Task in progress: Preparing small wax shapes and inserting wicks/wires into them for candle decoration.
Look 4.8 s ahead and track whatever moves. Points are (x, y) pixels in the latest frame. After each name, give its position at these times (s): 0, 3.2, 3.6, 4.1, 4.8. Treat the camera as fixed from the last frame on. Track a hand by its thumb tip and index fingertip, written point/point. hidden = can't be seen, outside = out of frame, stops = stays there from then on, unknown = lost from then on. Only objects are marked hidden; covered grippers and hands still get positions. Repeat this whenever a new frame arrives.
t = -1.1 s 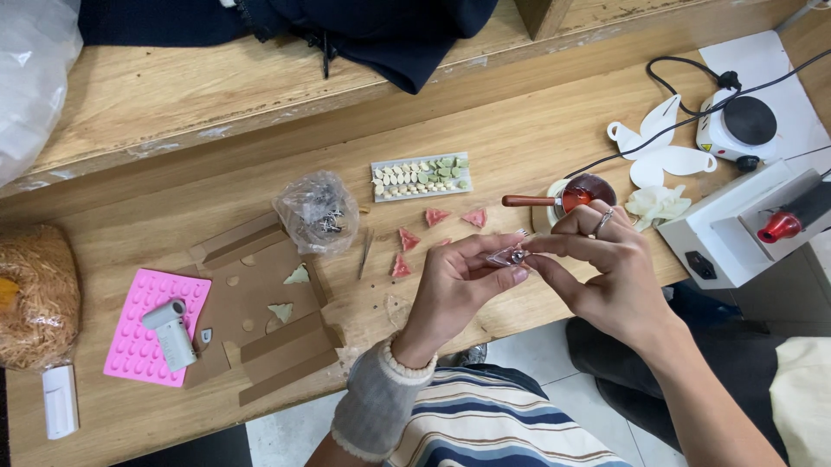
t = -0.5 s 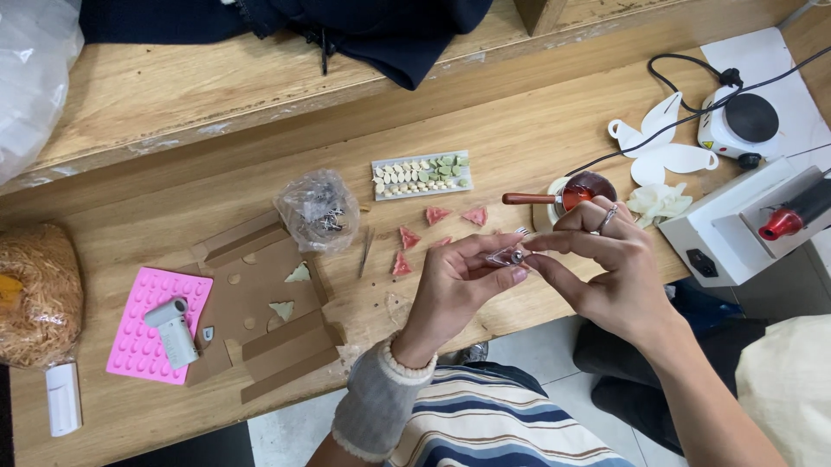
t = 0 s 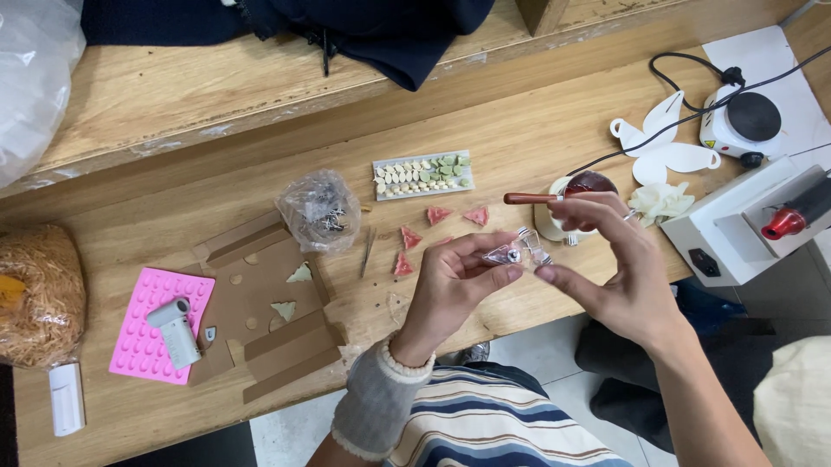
clear triangular plastic mold: (504, 254) (465, 267) stops
short wick with round metal base: (513, 256) (465, 269) stops
left hand: (515, 273)/(518, 237) (506, 375)/(510, 363) (516, 352)/(512, 337) (514, 306)/(504, 299) (458, 321)/(443, 348)
right hand: (540, 262)/(551, 213) (536, 392)/(520, 381) (599, 409)/(530, 382) (561, 337)/(503, 340) (510, 346)/(434, 338)

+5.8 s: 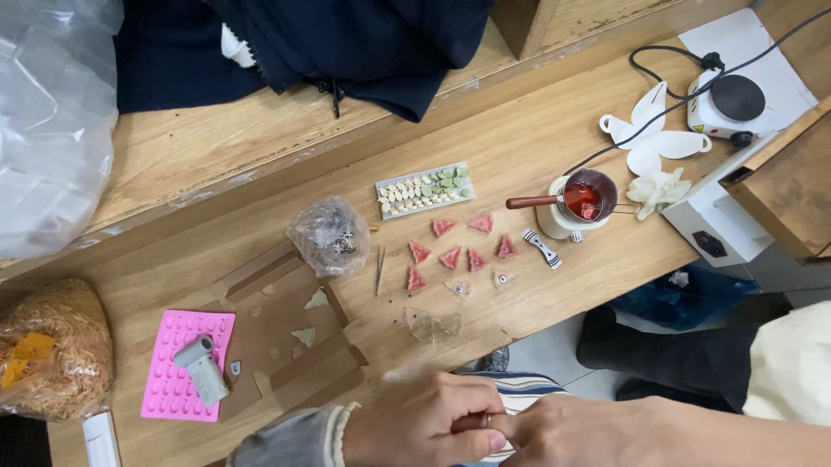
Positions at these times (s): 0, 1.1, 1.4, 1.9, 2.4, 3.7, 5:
left hand: (497, 446)/(482, 438) (539, 392)/(543, 352) (529, 381)/(513, 363) (532, 432)/(521, 440) (522, 358)/(524, 331) outside/(503, 446) (494, 387)/(491, 355)
right hand: outside (596, 433)/(529, 431) (575, 445)/(539, 457) (593, 463)/(551, 446) (556, 404)/(513, 404) outside (508, 401)/(503, 386)

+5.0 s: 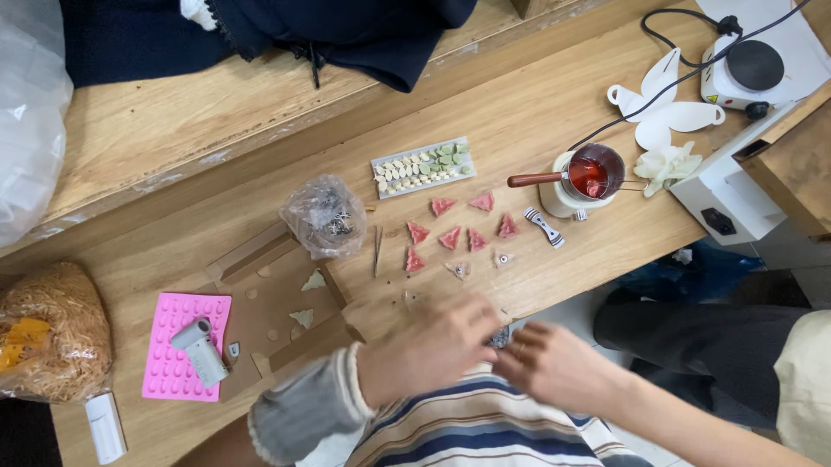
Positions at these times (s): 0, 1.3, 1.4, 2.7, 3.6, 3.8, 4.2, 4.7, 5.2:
clear triangular plastic mold: (458, 270) (465, 264) (472, 252) (469, 260) stops
clear triangular plastic mold: (415, 301) hidden hidden (437, 291) (479, 260) (507, 230) (552, 208) (617, 177) (632, 175)
metal spoon with wire handle: (621, 184) (621, 184) (621, 184) (642, 184) (646, 174) (640, 176) (648, 172) (698, 155) (692, 167)
short wick with round metal base: (460, 271) (466, 264) (475, 250) (469, 262) stops
left hand: (493, 362)/(491, 330) (472, 274)/(455, 248) (483, 265)/(464, 238) (453, 292)/(436, 267) (478, 275)/(470, 254) (505, 243)/(498, 214) (545, 222)/(536, 183) (601, 200)/(589, 150) (614, 194)/(604, 143)
right hand: (508, 377)/(503, 363) (634, 203)/(647, 194) (646, 201)/(672, 189) (640, 184)/(636, 191) (652, 177)/(649, 173) (641, 181)/(640, 175) (658, 179)/(654, 172) (753, 157)/(726, 158) (714, 186)/(709, 176)

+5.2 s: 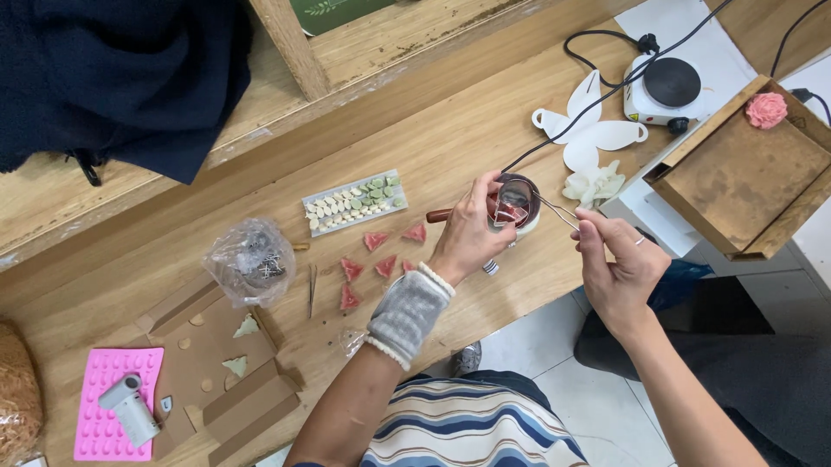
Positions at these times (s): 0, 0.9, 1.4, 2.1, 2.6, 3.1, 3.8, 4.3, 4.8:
clear triangular plastic mold: (506, 211) (501, 213) (450, 226) (235, 321) (155, 395) (160, 372) (271, 289) (372, 274) (386, 264)
metal spoon with wire handle: (549, 205) (549, 205) (554, 205) (563, 191) stops
short wick with round metal base: hidden hidden hidden hidden hidden hidden (319, 317) (388, 270) (389, 266)
left hand: (513, 223)/(497, 173) (508, 224)/(494, 173) (457, 243)/(432, 193) (258, 325)/(205, 291) (177, 407)/(115, 379) (182, 387)/(128, 353) (295, 310)/(255, 256) (387, 305)/(377, 242) (401, 293)/(391, 233)
right hand: (584, 217)/(580, 207) (605, 211)/(591, 206) (587, 199)/(578, 199) (464, 200)/(468, 210) (298, 269)/(302, 268) (266, 278)/(264, 268) (331, 310)/(321, 314) (405, 274)/(406, 262) (405, 273)/(395, 262)

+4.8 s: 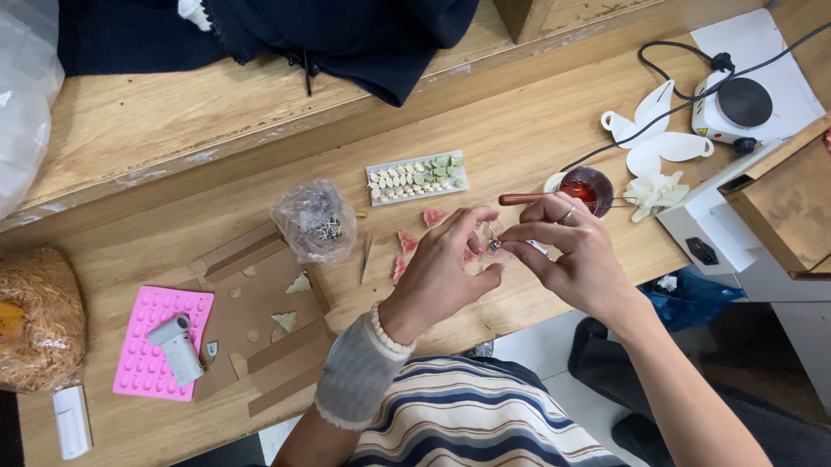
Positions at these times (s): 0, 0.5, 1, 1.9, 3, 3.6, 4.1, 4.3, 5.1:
clear triangular plastic mold: (488, 243) (496, 243) (497, 245) (499, 252) (499, 255) (500, 253) (431, 256) (391, 273) (374, 286)
short wick with round metal base: (495, 244) (510, 231) (517, 235) (507, 255) (505, 258) (504, 257) (434, 257) (394, 273) (376, 285)
left hand: (500, 271)/(497, 213) (509, 264)/(513, 217) (513, 267)/(515, 213) (520, 273)/(509, 205) (520, 278)/(509, 208) (517, 277)/(506, 207) (448, 272)/(431, 222) (405, 283)/(390, 243) (379, 300)/(370, 271)
right hand: (509, 253)/(503, 241) (521, 221)/(523, 225) (529, 223)/(532, 213) (517, 255)/(513, 239) (517, 261)/(517, 248) (529, 258)/(525, 236) (562, 237)/(560, 216) (570, 247)/(569, 232) (564, 285)/(563, 274)

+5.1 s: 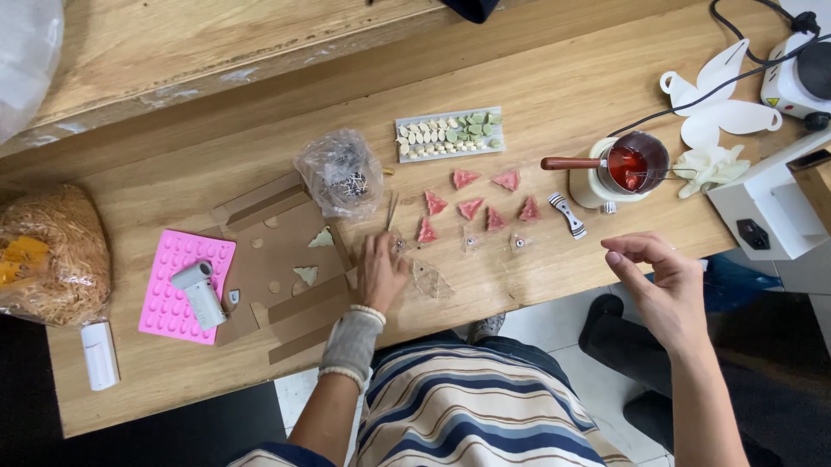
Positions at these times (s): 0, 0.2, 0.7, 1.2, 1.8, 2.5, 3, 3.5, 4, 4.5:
clear triangular plastic mold: (426, 276) (426, 276) (413, 283) (400, 273) (539, 218) (657, 187) (657, 175) (716, 162) (740, 155) (740, 153)
metal spoon with wire handle: (666, 174) (666, 174) (666, 174) (666, 174) (650, 171) (670, 172) (682, 169) (742, 156) (769, 157) (764, 155)
left hand: (401, 262)/(393, 232) (421, 287)/(425, 260) (419, 289)/(413, 268) (406, 279)/(400, 259) (487, 235)/(474, 200) (575, 216)/(565, 181) (595, 204)/(588, 173) (637, 193)/(631, 145) (645, 186)/(643, 136) (647, 184)/(644, 134)
right hand: (605, 256)/(604, 245) (592, 256)/(589, 245) (501, 237)/(494, 225) (550, 199)/(556, 201) (655, 169)/(653, 169) (679, 171)/(678, 165) (710, 174)/(700, 168) (813, 166)/(790, 160) (795, 182)/(790, 172) (788, 185)/(786, 175)

